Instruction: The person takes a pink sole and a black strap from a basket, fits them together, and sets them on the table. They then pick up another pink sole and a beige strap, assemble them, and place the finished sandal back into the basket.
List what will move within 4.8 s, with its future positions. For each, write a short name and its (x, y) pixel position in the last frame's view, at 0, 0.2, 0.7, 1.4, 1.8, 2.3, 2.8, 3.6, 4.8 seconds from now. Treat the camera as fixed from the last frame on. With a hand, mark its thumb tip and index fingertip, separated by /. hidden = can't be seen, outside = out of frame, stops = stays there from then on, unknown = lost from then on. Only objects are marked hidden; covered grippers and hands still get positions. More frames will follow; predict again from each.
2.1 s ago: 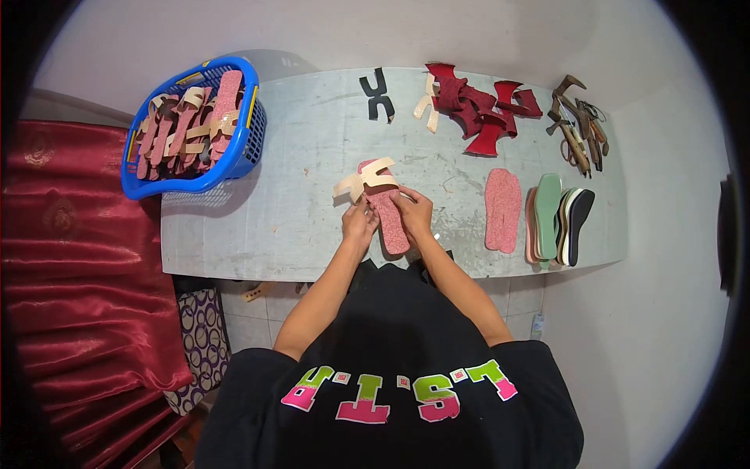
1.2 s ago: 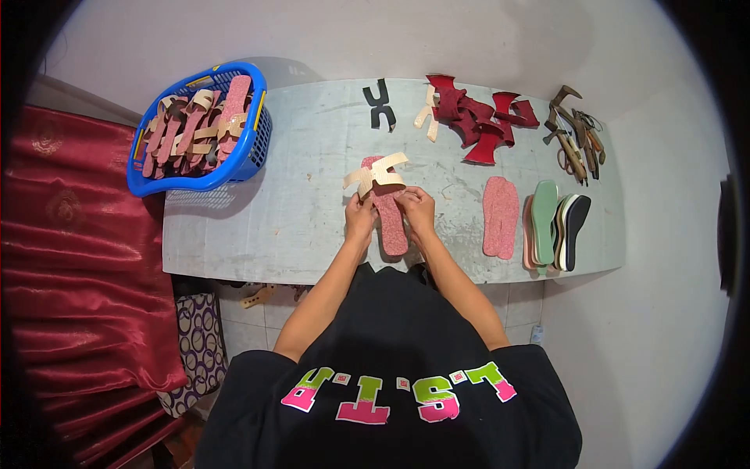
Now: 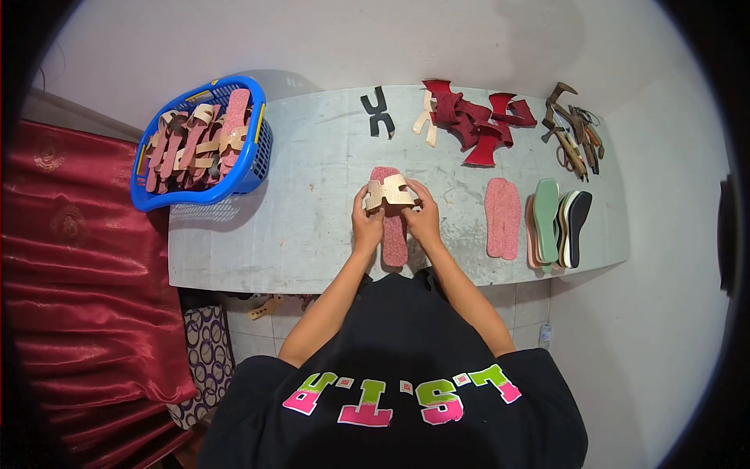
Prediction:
pink speckled sole: (391, 218) (391, 220) (400, 220) (399, 233) (394, 234) (399, 225) (402, 226) (396, 228) (288, 225)
beige H-shaped strap: (386, 190) (385, 188) (401, 182) (396, 199) (394, 202) (401, 187) (399, 191) (395, 194) (293, 189)
left hand: (382, 207)/(365, 185) (382, 208)/(368, 184) (388, 205)/(378, 183) (388, 219)/(383, 187) (387, 219)/(381, 189) (388, 212)/(374, 182) (391, 206)/(383, 188) (384, 205)/(385, 192) (261, 209)/(250, 188)
right hand: (406, 207)/(406, 177) (403, 209)/(405, 180) (409, 201)/(416, 181) (404, 217)/(408, 185) (400, 222)/(410, 190) (409, 210)/(424, 185) (412, 208)/(423, 188) (404, 211)/(413, 188) (282, 210)/(292, 189)

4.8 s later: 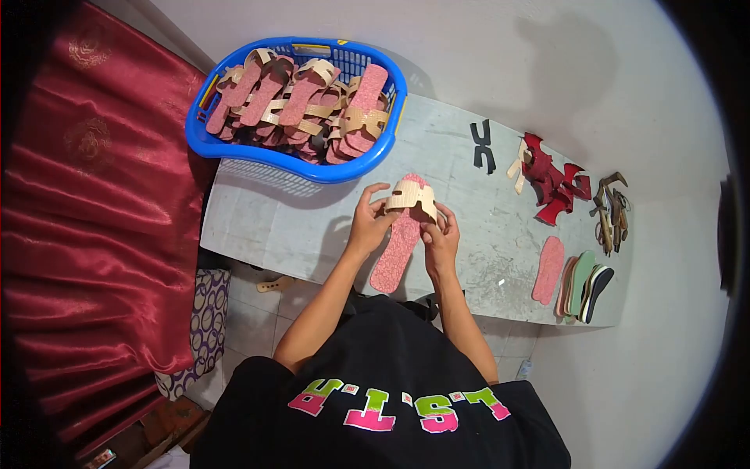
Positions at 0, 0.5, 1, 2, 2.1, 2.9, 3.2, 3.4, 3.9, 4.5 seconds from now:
pink speckled sole: (403, 233) (368, 117) (370, 116) (366, 111) stops
beige H-shaped strap: (414, 197) (381, 79) (380, 82) (377, 80) stops
pink speckled sole: (546, 269) (546, 269) (546, 269) (546, 269) (546, 269) (546, 269) (546, 269) (546, 269) (546, 269) (524, 249)
left hand: (399, 215)/(389, 187) (358, 88)/(354, 72) (361, 97)/(354, 76) (360, 104)/(346, 77) (354, 102)/(341, 78) (463, 241)/(470, 220) (474, 255)/(482, 232) (474, 260)/(480, 235) (530, 256)/(540, 243) (524, 232)/(521, 227)
right hand: (424, 224)/(434, 205) (388, 100)/(397, 104) (379, 112)/(383, 101) (372, 117)/(383, 105) (375, 120)/(386, 107) (479, 234)/(491, 217) (496, 262)/(504, 242) (497, 268)/(505, 247) (534, 278)/(541, 265) (530, 283)/(537, 267)

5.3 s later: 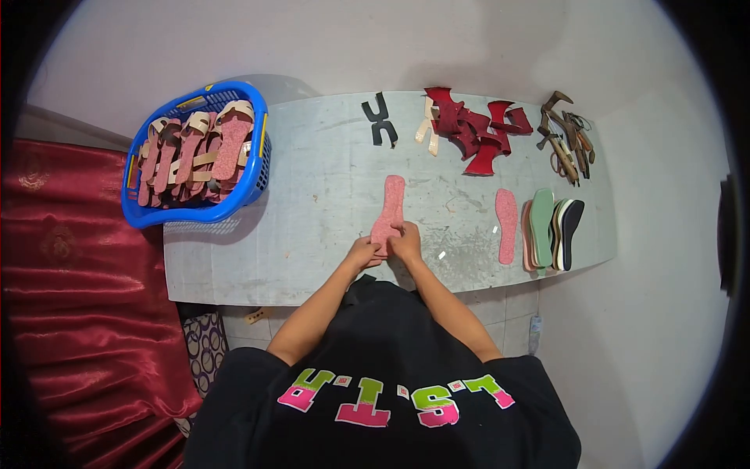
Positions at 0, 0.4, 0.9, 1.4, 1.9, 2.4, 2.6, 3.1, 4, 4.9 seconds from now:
beige H-shaped strap: (428, 125) (428, 125) (428, 125) (428, 125) (428, 125) (428, 125) (428, 125) (429, 130) (411, 215) (408, 207)
left hand: (380, 245)/(384, 240) (387, 247)/(384, 231) (392, 247)/(386, 226) (397, 249)/(391, 222) (395, 254)/(389, 224) (412, 184)/(413, 176) (434, 153)/(431, 138) (430, 140)/(424, 137) (400, 227)/(395, 215) (402, 237)/(401, 219)
right hand: (391, 237)/(393, 225) (409, 239)/(413, 223) (414, 242)/(418, 220) (418, 245)/(420, 220) (418, 245)/(419, 220) (427, 210)/(428, 202) (435, 168)/(440, 162) (433, 155)/(437, 156) (398, 247)/(399, 246) (427, 219)/(435, 211)

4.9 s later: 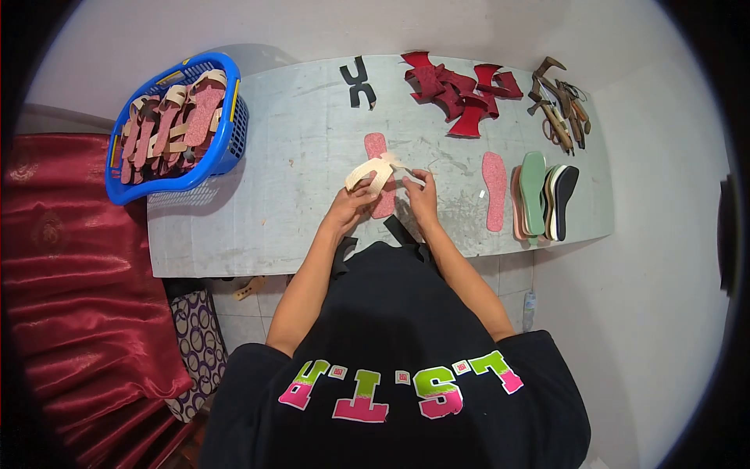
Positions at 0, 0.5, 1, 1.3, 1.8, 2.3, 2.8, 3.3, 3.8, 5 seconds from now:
beige H-shaped strap: (384, 166) (366, 176) (371, 195) (377, 197) (384, 200) (383, 202) (379, 215) (378, 216) (379, 215) (377, 197)
left hand: (376, 196)/(375, 178) (363, 188)/(372, 184) (328, 177)/(334, 173) (337, 181)/(343, 177) (350, 186)/(355, 188) (348, 185)/(360, 190) (359, 193)/(368, 192) (358, 194)/(365, 196) (366, 198)/(370, 190) (366, 179)/(376, 175)
right hand: (406, 179)/(414, 171) (382, 191)/(377, 186) (406, 201)/(401, 190) (417, 186)/(416, 184) (425, 186)/(425, 189) (423, 188)/(418, 187) (400, 193)/(399, 192) (402, 195)/(398, 193) (404, 194)/(399, 190) (404, 181)/(402, 179)

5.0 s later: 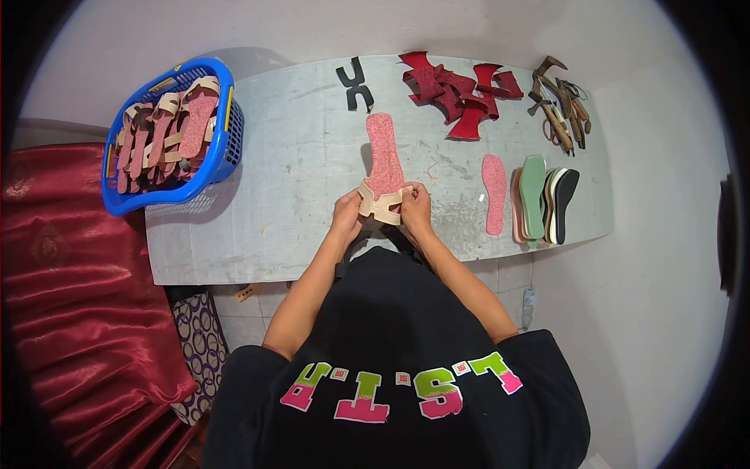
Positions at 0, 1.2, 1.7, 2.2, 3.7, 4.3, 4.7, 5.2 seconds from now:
pink speckled sole: (384, 166) (374, 165) (374, 163) (380, 166) (402, 162) (391, 160) (390, 159) (371, 152)
beige H-shaped strap: (376, 205) (372, 205) (375, 205) (382, 200) (399, 191) (386, 193) (381, 188) (370, 179)
left hand: (365, 188)/(375, 183) (365, 198)/(370, 190) (365, 192)/(368, 189) (365, 200)/(373, 191) (367, 192)/(370, 186) (376, 201)/(369, 185) (376, 198)/(373, 178) (368, 192)/(363, 173)

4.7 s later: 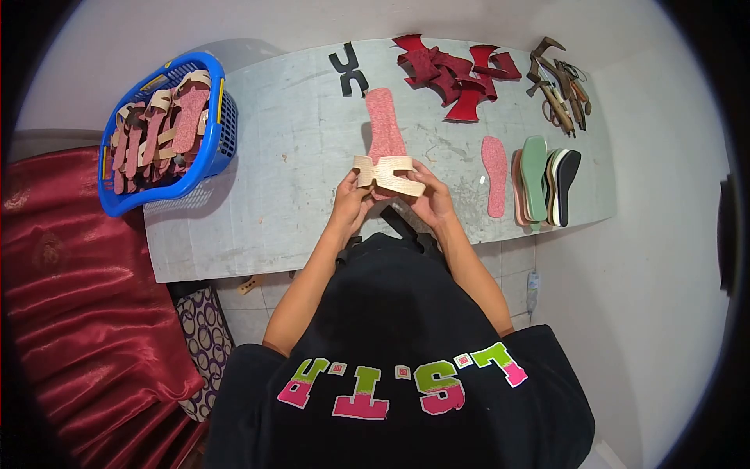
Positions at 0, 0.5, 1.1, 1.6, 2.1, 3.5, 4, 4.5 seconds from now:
pink speckled sole: (386, 142) (366, 136) (381, 130) (378, 136) (396, 145) (399, 159) (350, 155) (259, 166)
beige H-shaped strap: (379, 172) (367, 163) (387, 166) (381, 166) (400, 180) (410, 197) (363, 194) (271, 209)
left hand: (373, 182)/(370, 162) (366, 177)/(359, 158) (378, 172)/(369, 154) (375, 178)/(365, 157) (372, 182)/(377, 167) (393, 189)/(392, 180) (345, 191)/(347, 181) (251, 209)/(256, 190)
right hand: (417, 173)/(403, 159) (394, 176)/(400, 164) (397, 172)/(414, 165) (413, 170)/(408, 158) (419, 176)/(413, 171) (422, 185)/(416, 180) (378, 184)/(375, 176) (282, 201)/(278, 187)

